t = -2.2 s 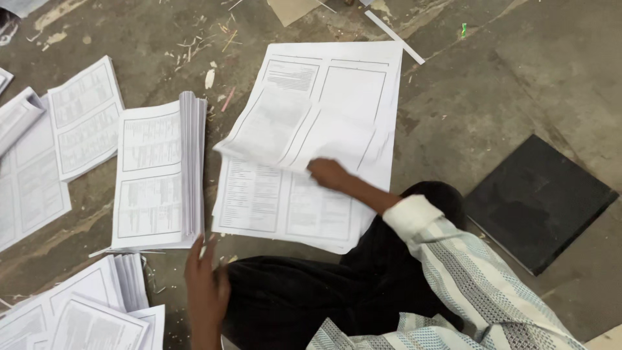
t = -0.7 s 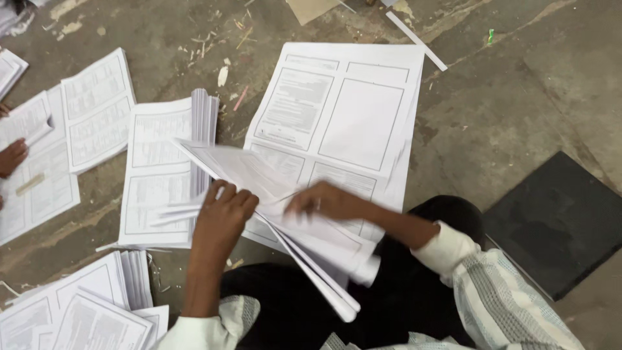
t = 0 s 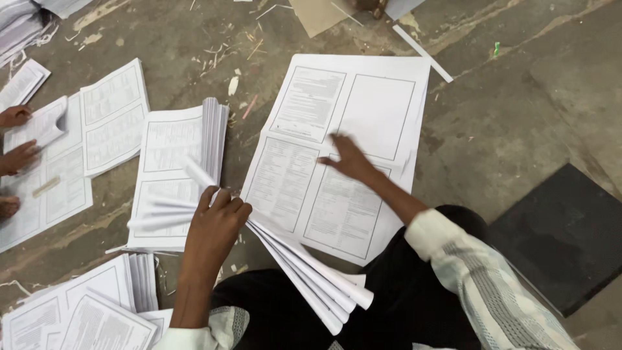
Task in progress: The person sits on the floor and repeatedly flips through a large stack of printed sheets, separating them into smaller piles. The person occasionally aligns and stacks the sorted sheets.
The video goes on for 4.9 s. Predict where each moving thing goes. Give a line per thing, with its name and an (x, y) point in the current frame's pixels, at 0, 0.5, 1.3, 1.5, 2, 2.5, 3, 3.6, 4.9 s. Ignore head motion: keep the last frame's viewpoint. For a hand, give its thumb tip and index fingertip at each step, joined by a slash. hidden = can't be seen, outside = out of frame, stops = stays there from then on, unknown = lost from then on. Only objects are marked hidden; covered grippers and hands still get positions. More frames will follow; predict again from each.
stack of large printed sheets: (335, 156) (334, 160) (323, 145) (323, 145) (335, 152) (333, 147) (334, 152) (332, 146) (333, 137)
bundle of folded printed sheets: (272, 248) (270, 250) (268, 255) (254, 251) (263, 252) (261, 251) (261, 249) (265, 247) (261, 243)
left hand: (233, 218)/(241, 215) (226, 224)/(238, 214) (229, 232)/(240, 222) (221, 234)/(232, 223) (228, 239)/(239, 232) (228, 232)/(250, 210) (226, 230)/(236, 224) (232, 226)/(240, 219) (235, 221)/(246, 207)
right hand: (322, 169)/(327, 149) (309, 188)/(305, 179) (285, 260)/(274, 244) (297, 272)/(274, 256) (343, 164)/(347, 145) (320, 193)/(321, 184) (333, 162)/(335, 141) (332, 155)/(337, 137) (318, 183)/(321, 177)

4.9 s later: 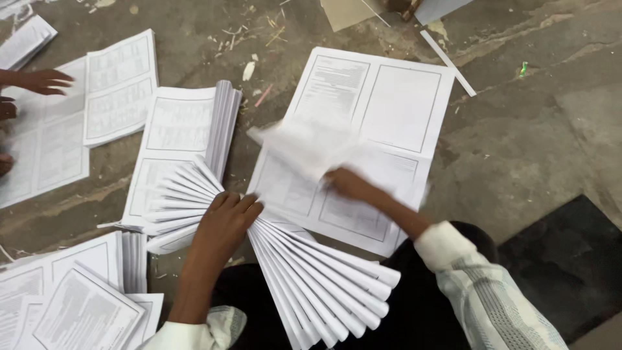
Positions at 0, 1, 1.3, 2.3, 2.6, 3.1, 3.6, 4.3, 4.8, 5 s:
stack of large printed sheets: (355, 146) (360, 154) (355, 141) (321, 198) (314, 197) (344, 163) (335, 160) (346, 160) (349, 152) (344, 153)
bundle of folded printed sheets: (272, 248) (280, 252) (271, 250) (276, 275) (276, 280) (276, 274) (282, 270) (283, 277) (291, 267) (290, 265)
left hand: (248, 222)/(260, 209) (247, 223)/(255, 217) (244, 222)/(260, 207) (243, 250)/(253, 240) (243, 255)/(252, 246) (246, 258)/(254, 247) (249, 255)/(260, 243) (249, 261)/(269, 236) (254, 251)/(264, 239) (251, 250)/(263, 237)
right hand: (331, 190)/(335, 184) (361, 154)/(365, 134) (322, 212)/(316, 213) (371, 188)/(392, 172) (390, 209)/(404, 206) (423, 137)/(437, 141) (357, 156)/(366, 127) (352, 174)/(351, 168) (344, 173)/(345, 154) (360, 164)/(363, 154)

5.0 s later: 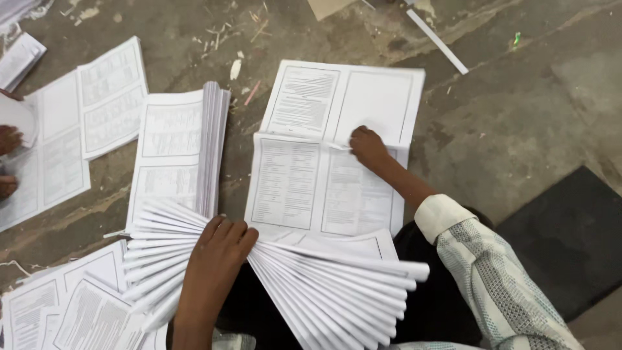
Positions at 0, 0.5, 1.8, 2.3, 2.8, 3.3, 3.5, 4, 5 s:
bundle of folded printed sheets: (277, 264) (280, 261) (290, 244) (292, 239) (303, 250) (310, 257) (301, 259) (310, 144) (322, 172)
left hand: (237, 251)/(248, 238) (236, 248)/(258, 220) (279, 244)/(270, 231) (286, 252)/(279, 243) (274, 244)/(272, 245) (197, 273)/(203, 267) (192, 265)/(199, 257) (230, 174)/(173, 176) (273, 220)/(261, 207)
right hand: (349, 158)/(351, 147) (325, 248)/(319, 241) (306, 236)/(298, 219) (311, 245)/(307, 229) (379, 233)/(372, 222) (443, 222)/(426, 216) (413, 239)/(407, 219) (386, 196)/(388, 184) (371, 209)/(390, 178)

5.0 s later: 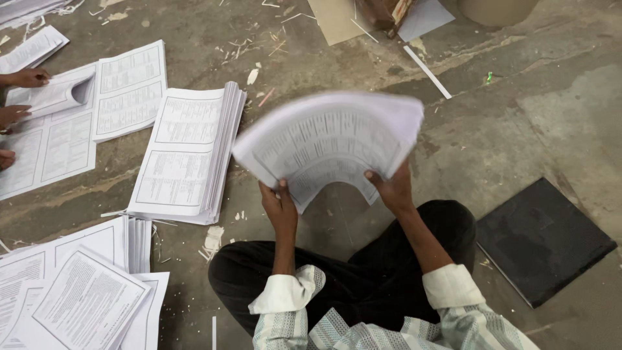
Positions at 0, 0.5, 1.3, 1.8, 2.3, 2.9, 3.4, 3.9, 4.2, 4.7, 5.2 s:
bundle of folded printed sheets: (330, 141) (327, 138) (314, 130) (317, 158) (319, 149) (313, 154) (320, 174) (241, 128) (161, 104) (182, 139) (188, 142)
left hand: (284, 181)/(272, 171) (287, 172)/(283, 164) (278, 181)/(270, 176) (279, 190)/(271, 175) (283, 193)/(279, 173) (281, 191)/(274, 170) (272, 182)/(270, 170) (179, 231)/(177, 221) (217, 268)/(200, 261) (224, 266)/(209, 260) (196, 283)/(185, 277)
right hand: (369, 172)/(385, 149) (370, 148)/(373, 140) (358, 164)/(364, 154) (316, 216)/(314, 183) (342, 111)/(353, 88) (344, 256)/(314, 233) (356, 187)/(358, 191) (302, 155)/(304, 146) (212, 123)/(219, 114) (223, 146)/(231, 138) (301, 228)/(295, 210)

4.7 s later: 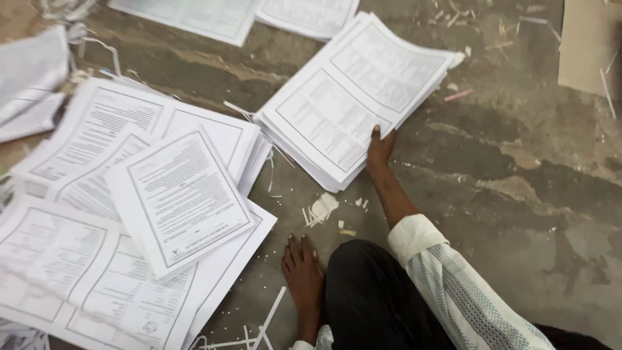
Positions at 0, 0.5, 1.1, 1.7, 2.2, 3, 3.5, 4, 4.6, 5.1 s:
bundle of folded printed sheets: (355, 95) (378, 120) stops
small stack of printed booklet pages: (183, 202) (183, 202) (194, 190) (207, 176) (263, 315) (273, 319) stops
sheaf of large printed sheets: (112, 243) (112, 243) (112, 243) (112, 243) (112, 243) (124, 259) (120, 244) (118, 226) (130, 221) (120, 201)
left hand: (314, 253)/(303, 235) (284, 254)/(277, 241) (190, 225)/(195, 219) (219, 256)/(206, 239) (226, 349)/outside (188, 300)/(139, 306) (136, 322)/(124, 319) (156, 292)/(158, 269) (175, 287)/(176, 264) (166, 261)/(180, 244)
right hand: (377, 123)/(387, 118) (410, 268)/(416, 247) (419, 267)/(423, 251) (417, 265)/(419, 250) (418, 262)/(418, 248) (418, 261)/(417, 248) (423, 261)/(419, 248) (422, 258)/(418, 246) stops

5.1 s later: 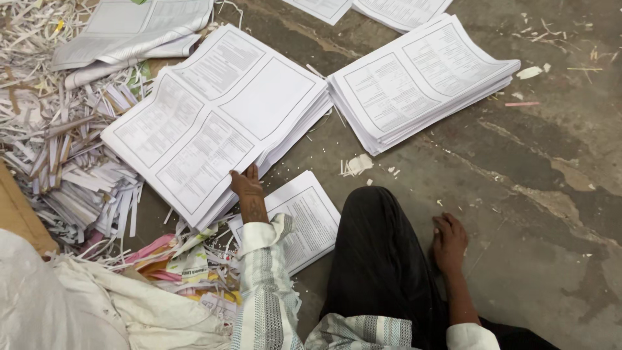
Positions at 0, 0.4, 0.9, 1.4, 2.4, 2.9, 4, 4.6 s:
sheaf of large printed sheets: (214, 117) (216, 118) (217, 125) (211, 128) (445, 87) outside outside outside
left hand: (229, 171)/(241, 165) (195, 181)/(178, 187) (181, 202)/(161, 211) (176, 195)/(169, 202) outside (494, 144)/(490, 136) (461, 154)/(450, 150) (469, 146)/(459, 135)
right hand: (435, 231)/(435, 220) (436, 232)/(436, 220) (435, 235)/(436, 223) (433, 234)/(433, 222) (480, 251)/(440, 230) outside outside outside

